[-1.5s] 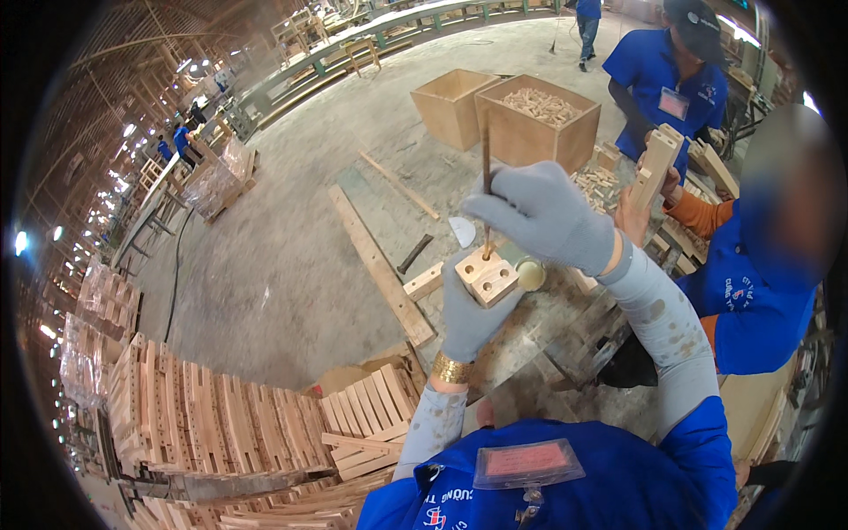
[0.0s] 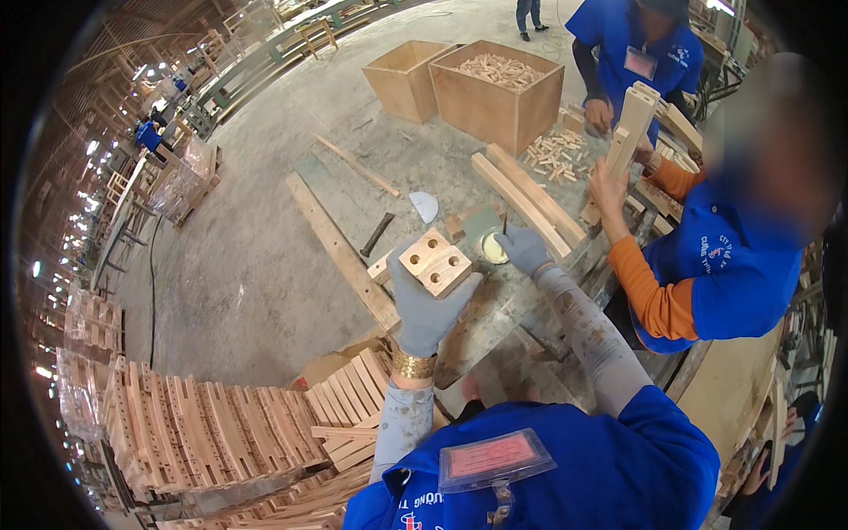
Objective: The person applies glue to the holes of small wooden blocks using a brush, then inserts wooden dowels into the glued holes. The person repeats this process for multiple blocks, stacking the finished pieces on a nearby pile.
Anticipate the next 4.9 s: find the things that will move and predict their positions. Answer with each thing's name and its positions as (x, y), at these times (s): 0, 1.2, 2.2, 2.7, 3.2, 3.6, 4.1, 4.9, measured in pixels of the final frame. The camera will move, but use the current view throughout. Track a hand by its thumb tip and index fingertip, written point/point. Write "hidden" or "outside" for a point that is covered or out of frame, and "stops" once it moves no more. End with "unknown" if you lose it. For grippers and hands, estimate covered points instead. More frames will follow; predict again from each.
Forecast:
thin wooden-handled glue brush: (505, 231) (528, 235) (448, 186) (477, 137) (437, 172) (415, 189) (478, 139) (471, 165)
pair of drilled wooden pieces: (436, 264) (429, 262) (440, 252) stops
left hand: (470, 278)/(420, 242) (473, 276)/(416, 244) (478, 267)/(427, 232) (479, 265)/(428, 230) (479, 261)/(427, 225) (480, 258)/(424, 219) (478, 264)/(425, 226) (475, 264)/(426, 226)
right hand: (496, 236)/(505, 238) (538, 231)/(528, 235) (431, 221)/(455, 207) (449, 170)/(476, 175) (420, 212)/(445, 203) (414, 232)/(440, 219) (452, 168)/(477, 177) (455, 194)/(474, 188)

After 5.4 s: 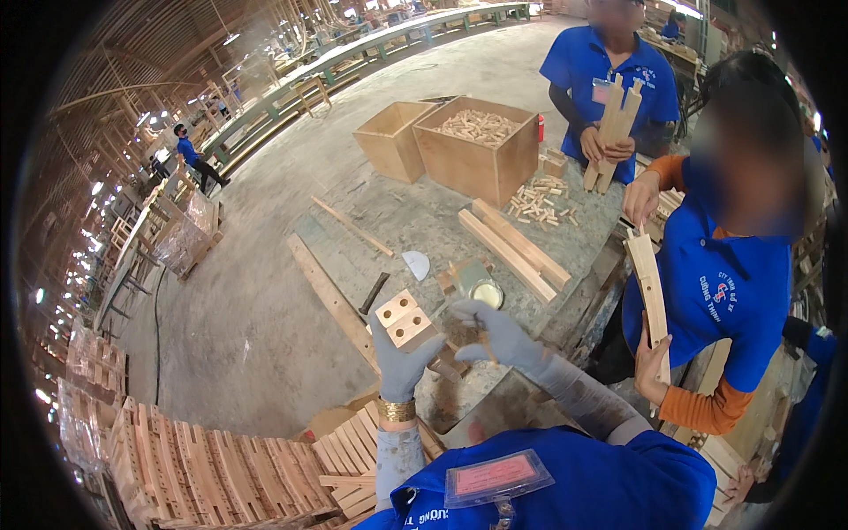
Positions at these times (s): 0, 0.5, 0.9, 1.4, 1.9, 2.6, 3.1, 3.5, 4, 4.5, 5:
thin wooden-handled glue brush: (480, 325) (451, 332) (449, 331) (518, 289) (509, 299) (512, 309) (532, 317) (534, 340) (539, 324) (519, 284) (504, 294)
pair of drilled wooden pieces: (409, 327) (402, 329) (402, 329) (400, 349) (371, 357) (378, 355) (386, 341) (388, 345) (390, 340) (383, 345) (369, 361)
left hand: (442, 335)/(397, 302) (435, 359)/(407, 333) (453, 369)/(437, 346) (399, 370)/(408, 352) (334, 363)/(360, 324) (332, 355)/(350, 324) (338, 348)/(354, 318) (338, 348)/(357, 318) (339, 345)/(359, 313) (338, 350)/(352, 325) (319, 365)/(337, 337)
right hand: (461, 352)/(458, 308) (435, 359)/(433, 323) (434, 352)/(431, 324) (507, 287)/(502, 287) (501, 297)/(501, 301) (522, 303)/(515, 303) (518, 320)/(515, 324) (501, 344)/(505, 337) (521, 323)/(512, 325) (516, 285)/(516, 287) (497, 294)/(503, 299)

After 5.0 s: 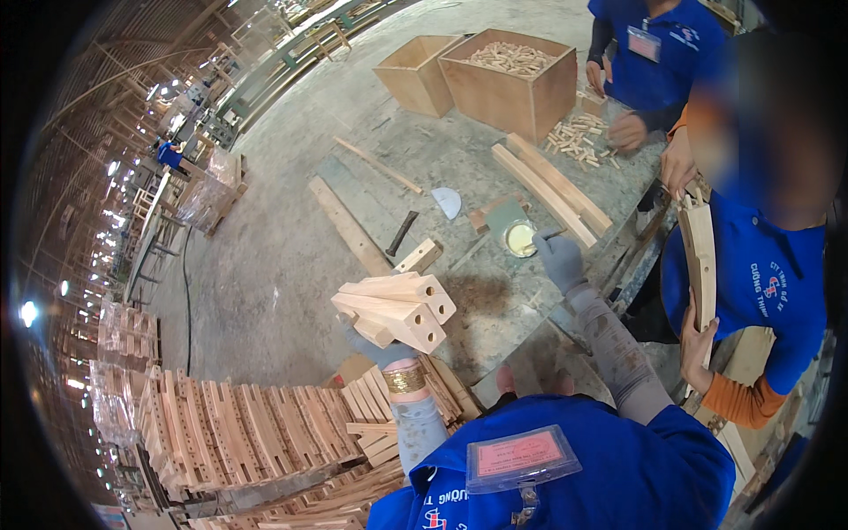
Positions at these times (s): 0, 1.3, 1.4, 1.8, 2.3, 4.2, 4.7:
thin wooden-handled glue brush: (543, 238) (579, 288) (579, 288) (575, 279) (576, 272) (540, 233) (567, 228)
pair of drilled wooden pieces: (395, 310) (413, 296) (413, 295) (413, 291) (409, 288) (386, 307) (401, 288)
left hand: (340, 317)/(360, 285) (358, 302)/(375, 273) (358, 302)/(376, 273) (356, 299)/(374, 271) (355, 295)/(372, 269) (333, 317)/(344, 299) (347, 297)/(359, 279)
right hand: (536, 239)/(542, 244) (555, 293)/(552, 286) (551, 296)/(549, 287) (547, 286)/(540, 283) (567, 277)/(552, 274) (535, 233)/(541, 241) (569, 222)/(559, 223)

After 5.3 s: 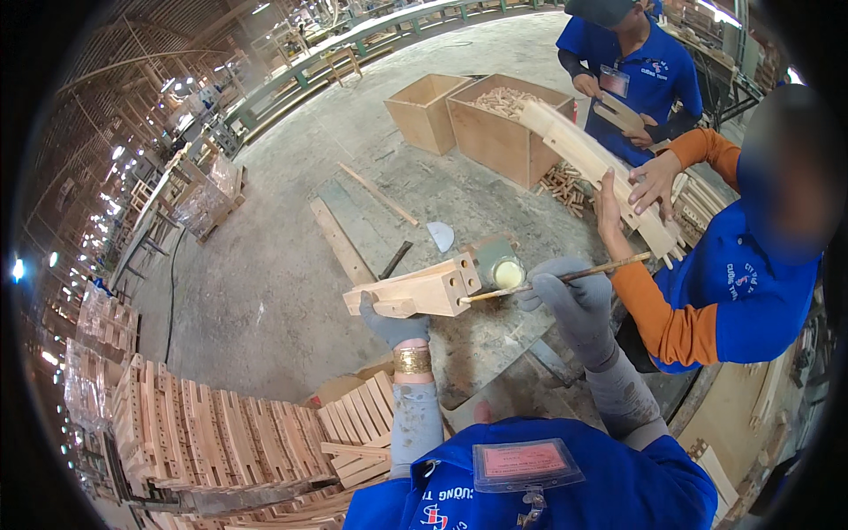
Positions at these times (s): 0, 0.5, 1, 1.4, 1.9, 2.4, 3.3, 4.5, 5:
thin wooden-handled glue brush: (559, 278) (552, 282) (581, 271) (593, 316) (623, 371) (557, 330) (441, 350) (448, 345) (450, 342)
pair of drilled wooden pieces: (413, 290) (413, 290) (411, 282) (448, 235) (510, 210) (500, 212) stops
pair of drilled wooden pieces: (359, 450) (359, 450) (359, 450) hidden hidden hidden (379, 459) hidden hidden
left hand: (364, 295)/(383, 277) (363, 294)/(379, 276) (360, 286)/(380, 270) (425, 217)/(436, 215) (507, 193)/(502, 193) (363, 281)/(358, 275) (407, 436)/(392, 432) (404, 431)/(394, 413) (405, 424)/(392, 404)
right hand: (539, 283)/(534, 280) (529, 289)/(520, 289) (586, 268)/(567, 268) (589, 315)/(581, 308) (622, 368)/(618, 365) (543, 318)/(535, 303) (441, 375)/(431, 358) (441, 365)/(435, 351) (442, 361)/(437, 347)

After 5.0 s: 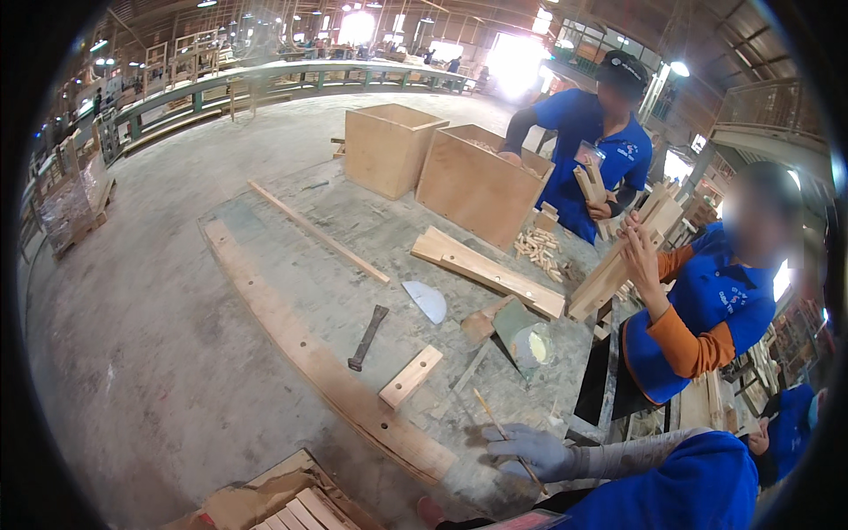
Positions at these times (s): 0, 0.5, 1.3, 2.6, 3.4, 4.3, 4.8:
thin wooden-handled glue brush: (510, 441) (513, 447) (533, 438) (672, 411) (593, 345) (602, 306) (654, 333)
pair of drilled wooden pieces: hidden hidden hidden (694, 400) (740, 319) (765, 316) (769, 326)
left hand: outside/(336, 528) outside/(331, 506) outside (646, 440)/(615, 439) (605, 356)/(548, 324) (642, 392)/(555, 354) (639, 401)/(556, 360)
right hand: (502, 469)/(489, 453) (503, 472)/(490, 450) (526, 469)/(513, 445) (671, 471)/(677, 398) (596, 372)/(566, 319) (610, 318)/(579, 306) (657, 367)/(638, 311)

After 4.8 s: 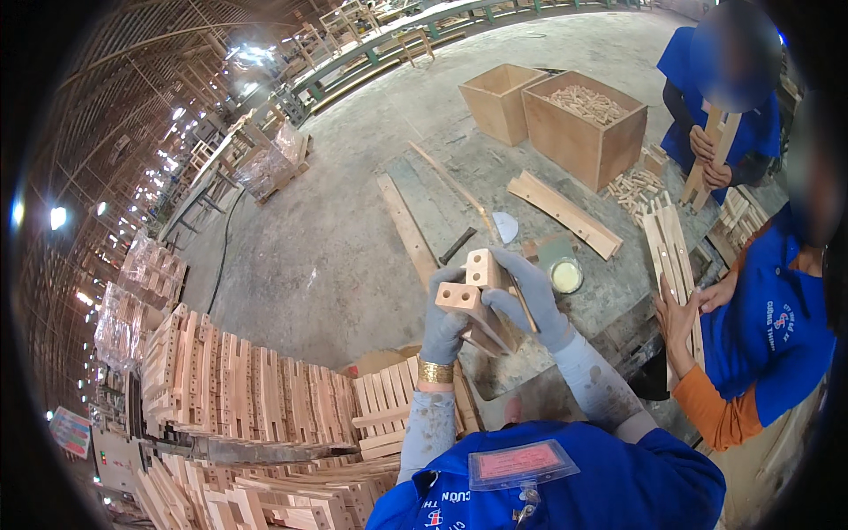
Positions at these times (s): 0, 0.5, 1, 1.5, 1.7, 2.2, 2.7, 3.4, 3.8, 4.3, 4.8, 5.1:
thin wooden-handled glue brush: (510, 276) (514, 268) (508, 267) (601, 269) (584, 271) (584, 278) (594, 280) (545, 207) (508, 221) (483, 214) (562, 197) (582, 239)
pair of drilled wooden pieces: (478, 299) (482, 307) (476, 301) (468, 298) (475, 293) (477, 291) (491, 288) (509, 286) (509, 286) (508, 286) (512, 281) (501, 288)
left hand: (469, 308)/(458, 269) (479, 316)/(457, 265) (501, 315)/(468, 273) (484, 294)/(437, 270) (488, 293)/(441, 266) (494, 289)/(448, 262) (520, 296)/(473, 261) (542, 299)/(501, 263) (542, 297)/(507, 264) (544, 298)/(500, 262) (544, 295)/(499, 259) (535, 304)/(488, 263)
right hand: (486, 295)/(491, 254) (502, 291)/(490, 263) (498, 279)/(500, 255) (590, 268)/(591, 269) (574, 273)/(581, 278) (577, 275)/(577, 280) (603, 275)/(596, 279) (508, 236)/(520, 234) (484, 254)/(501, 245) (475, 247)/(504, 239) (550, 185)/(561, 194) (574, 242)/(583, 248)

